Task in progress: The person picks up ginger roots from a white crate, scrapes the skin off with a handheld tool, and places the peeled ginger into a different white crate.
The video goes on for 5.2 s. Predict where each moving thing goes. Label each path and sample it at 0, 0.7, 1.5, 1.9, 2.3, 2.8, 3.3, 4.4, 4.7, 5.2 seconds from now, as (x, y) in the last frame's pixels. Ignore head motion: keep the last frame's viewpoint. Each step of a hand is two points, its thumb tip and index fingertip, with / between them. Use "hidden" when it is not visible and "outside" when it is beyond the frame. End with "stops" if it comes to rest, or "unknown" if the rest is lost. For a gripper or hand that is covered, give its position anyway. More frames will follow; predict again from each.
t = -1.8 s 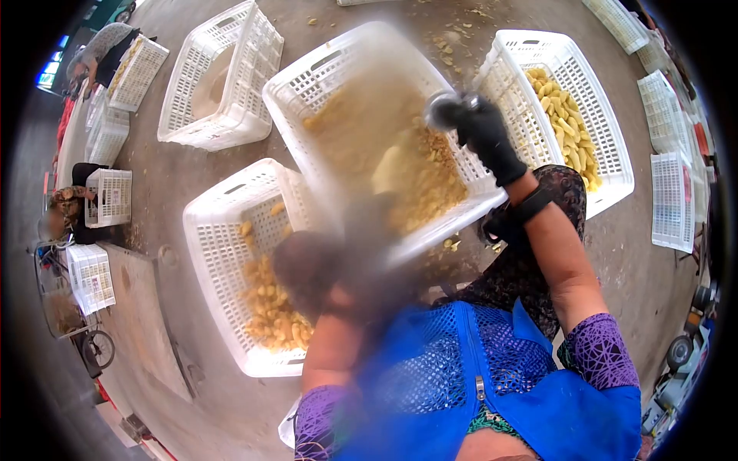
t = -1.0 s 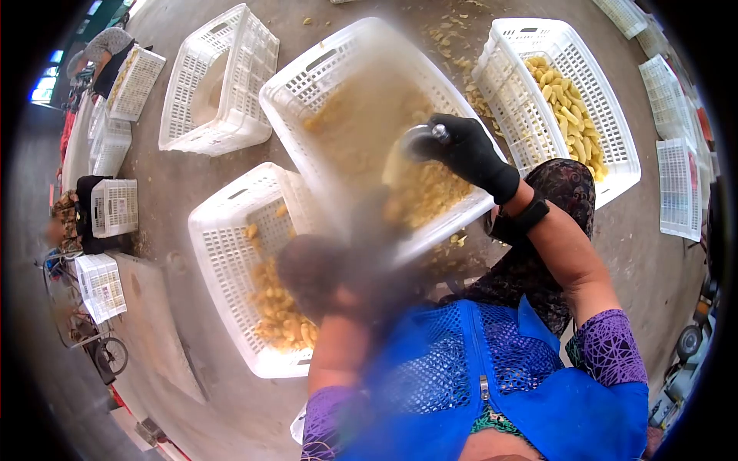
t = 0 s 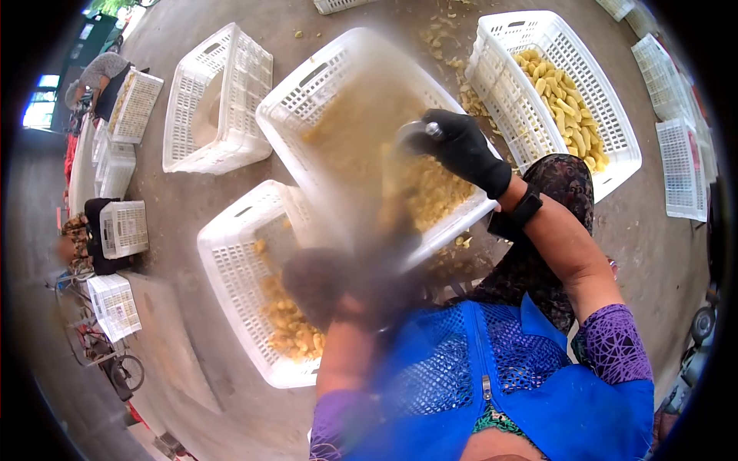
metal peeling knife with round scraper: (420, 131) (432, 131) (415, 150) (442, 111) (420, 139) (432, 121) (422, 136) (420, 167) (407, 181) (420, 156)
partly peeled ginger root: (392, 179) (395, 179) (403, 202) (401, 181) (407, 185) (401, 189) (416, 196) (380, 168) (380, 164) (365, 171)
left hand: (392, 202)/(401, 187) (396, 201)/(406, 189) (424, 210)/(418, 192) (421, 207)/(419, 193) (409, 206)/(414, 195) (396, 216)/(405, 203) (417, 207)/(418, 191) (407, 218)/(399, 196) (410, 217)/(404, 194) (387, 228)/(379, 200)
right hand: (415, 142)/(413, 136) (420, 148)/(418, 138) (410, 160)/(404, 152) (433, 118)/(429, 111) (415, 139)/(419, 132) (424, 131)/(418, 128) (419, 143)/(413, 145) (444, 162)/(445, 157) (436, 174)/(437, 170) (443, 158)/(444, 155)

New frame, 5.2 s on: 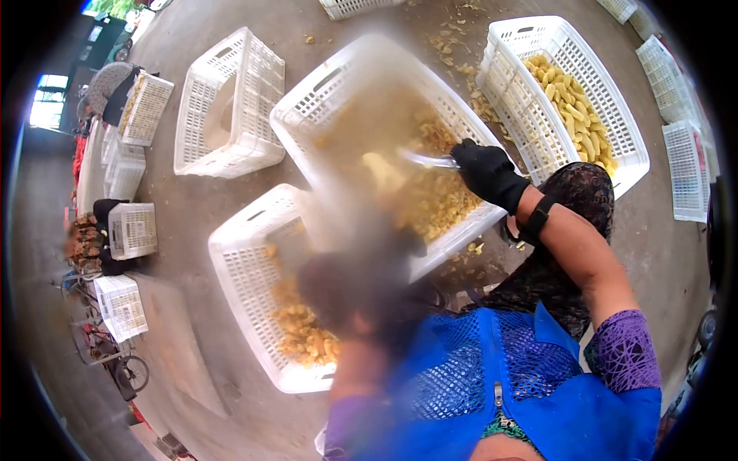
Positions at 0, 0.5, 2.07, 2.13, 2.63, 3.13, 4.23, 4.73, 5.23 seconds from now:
metal peeling knife with round scraper: (436, 161) (455, 146) (438, 154) (438, 160) (422, 189) (427, 182) (433, 162) (427, 177) (443, 142)
partly peeled ginger root: (384, 175) (400, 173) (410, 178) (407, 179) (406, 169) (403, 175) (407, 178) (412, 172) (407, 177)
left hand: (406, 232)/(398, 204) (403, 230)/(396, 199) (420, 230)/(420, 225) (416, 230)/(417, 226) (424, 229)/(424, 231) (414, 231)/(415, 234) stops
right hand: (458, 163)/(459, 161) (443, 162)/(439, 148) (471, 150)/(470, 148) (470, 154)/(468, 152) (449, 181)/(448, 179) (452, 171)/(442, 169) (456, 160)/(462, 158) (443, 177)/(449, 169) (454, 150)/(466, 148)

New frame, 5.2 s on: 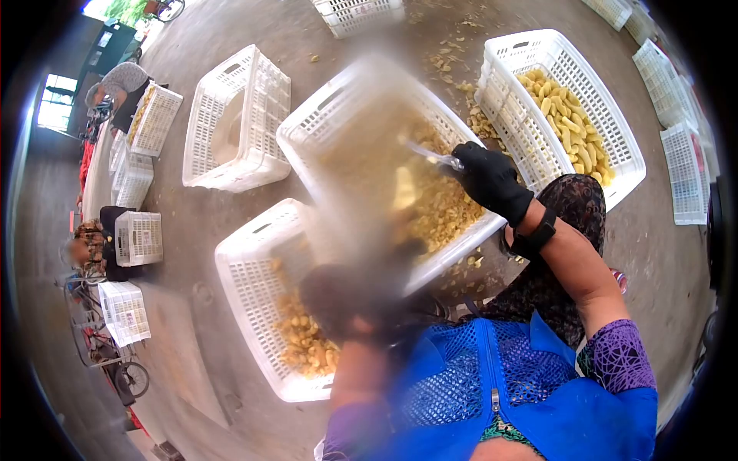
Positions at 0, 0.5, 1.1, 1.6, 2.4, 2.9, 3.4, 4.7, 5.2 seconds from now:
metal peeling knife with round scraper: (438, 158) (457, 149) (423, 198) (420, 202) (422, 206) (449, 161) (430, 163) (435, 154) (439, 163)
partly peeled ginger root: (404, 191) (380, 188) (393, 182) (393, 182) (394, 190) (386, 188) (413, 208) (413, 204) (417, 209)
left hand: (414, 243)/(415, 242) (416, 226)/(417, 215) (415, 221)/(416, 208) (416, 222)/(416, 210) (408, 226)/(409, 215) (410, 226)/(403, 209) (438, 225)/(430, 217) (415, 242)/(416, 246) (416, 241)/(417, 244)
right hand: (449, 165)/(460, 163) (443, 167)/(445, 165) (432, 200)/(445, 188) (430, 205)/(434, 196) (417, 215)/(419, 206) (439, 175)/(437, 167) (424, 177)/(419, 169) (428, 160)/(426, 157) (429, 173)/(425, 163)

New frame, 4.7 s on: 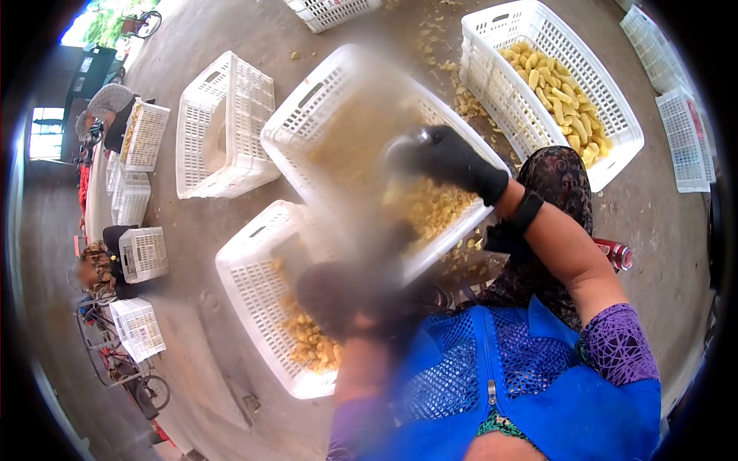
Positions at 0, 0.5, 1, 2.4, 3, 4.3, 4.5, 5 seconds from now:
metal peeling knife with round scraper: (411, 143) (415, 152) (427, 142) (428, 147) (427, 153) (445, 115) (423, 99) (446, 88)
partly peeled ginger root: (394, 196) (399, 201) (396, 190) (387, 193) (364, 213) (391, 198) (385, 202) (384, 189)
left hand: (399, 234)/(402, 238) (402, 233)/(403, 236) (400, 231)/(400, 234) (381, 221)/(377, 217) (366, 213)/(358, 201) (406, 212)/(409, 195) (403, 214)/(405, 202) (401, 214)/(402, 203)
right hand: (404, 149)/(403, 147) (405, 164)/(400, 153) (414, 155)/(414, 148) (431, 182)/(414, 168) (413, 186)/(417, 181) (437, 127)/(449, 146) (412, 111)/(423, 138) (447, 121)/(433, 110)

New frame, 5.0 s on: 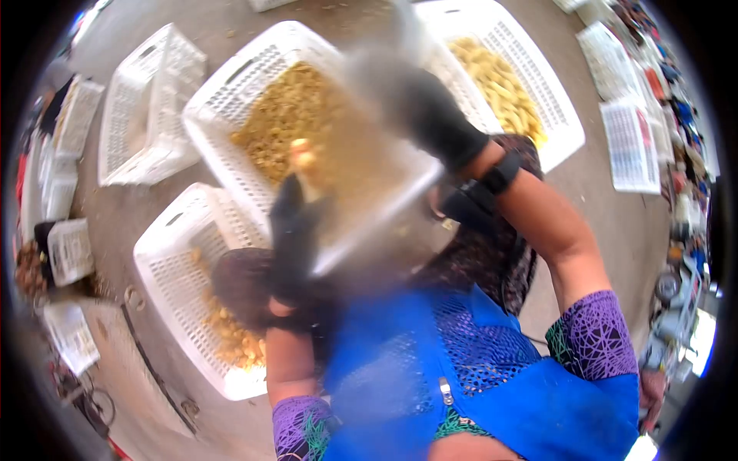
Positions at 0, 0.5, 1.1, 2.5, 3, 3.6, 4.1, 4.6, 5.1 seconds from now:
metal peeling knife with round scraper: (383, 60) (353, 116) (357, 108) (332, 134) (355, 106) (360, 113) (337, 133) (359, 115) (333, 141)
partly peeled ginger root: (304, 165) (313, 162) (312, 185) (316, 178) (314, 165) (319, 168) (315, 177) (308, 176) (322, 189)
left hand: (322, 192)/(323, 180) (324, 181)/(324, 172) (319, 192)/(314, 178) (340, 191)/(324, 169) (327, 198)/(308, 175) (332, 197)/(317, 182) (337, 197)/(325, 191) stops
right hand: (379, 94)/(366, 81) (343, 133)/(344, 134) (348, 117)/(350, 113) (324, 139)/(323, 138) (343, 117)/(345, 121) (348, 119)/(350, 121) (332, 139)/(330, 138) (350, 114)/(349, 121) (330, 149)/(324, 143)

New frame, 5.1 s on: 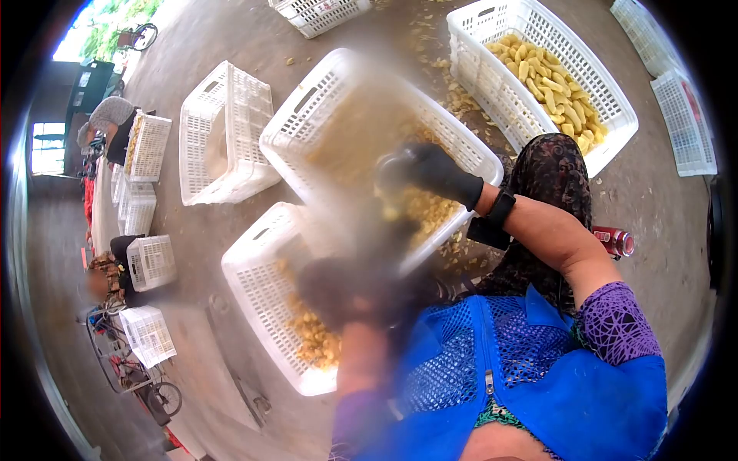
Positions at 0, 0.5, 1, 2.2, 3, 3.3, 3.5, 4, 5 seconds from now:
metal peeling knife with round scraper: (395, 161) (417, 133) (422, 121) (415, 127) (410, 135) (414, 172) (413, 155) (417, 143) (396, 156)
partly peeled ginger root: (390, 205) (382, 194) (387, 195) (393, 189) (410, 193) (390, 205) (399, 204) (381, 187) (399, 195)
left hand: (404, 214)/(397, 206) (403, 220)/(395, 210) (402, 219)/(392, 207) (408, 201)/(391, 183) (421, 223)/(418, 208) (406, 213)/(409, 206) (405, 209)/(407, 210) (393, 204)/(392, 196) (416, 210)/(418, 197)
right hand: (394, 169)/(388, 164) (410, 133)/(410, 136) (409, 130)/(410, 134) (406, 133)/(410, 132) (405, 145)/(405, 152) (441, 157)/(424, 154) (407, 164)/(408, 157) (423, 145)/(423, 141) (406, 149)/(402, 141)

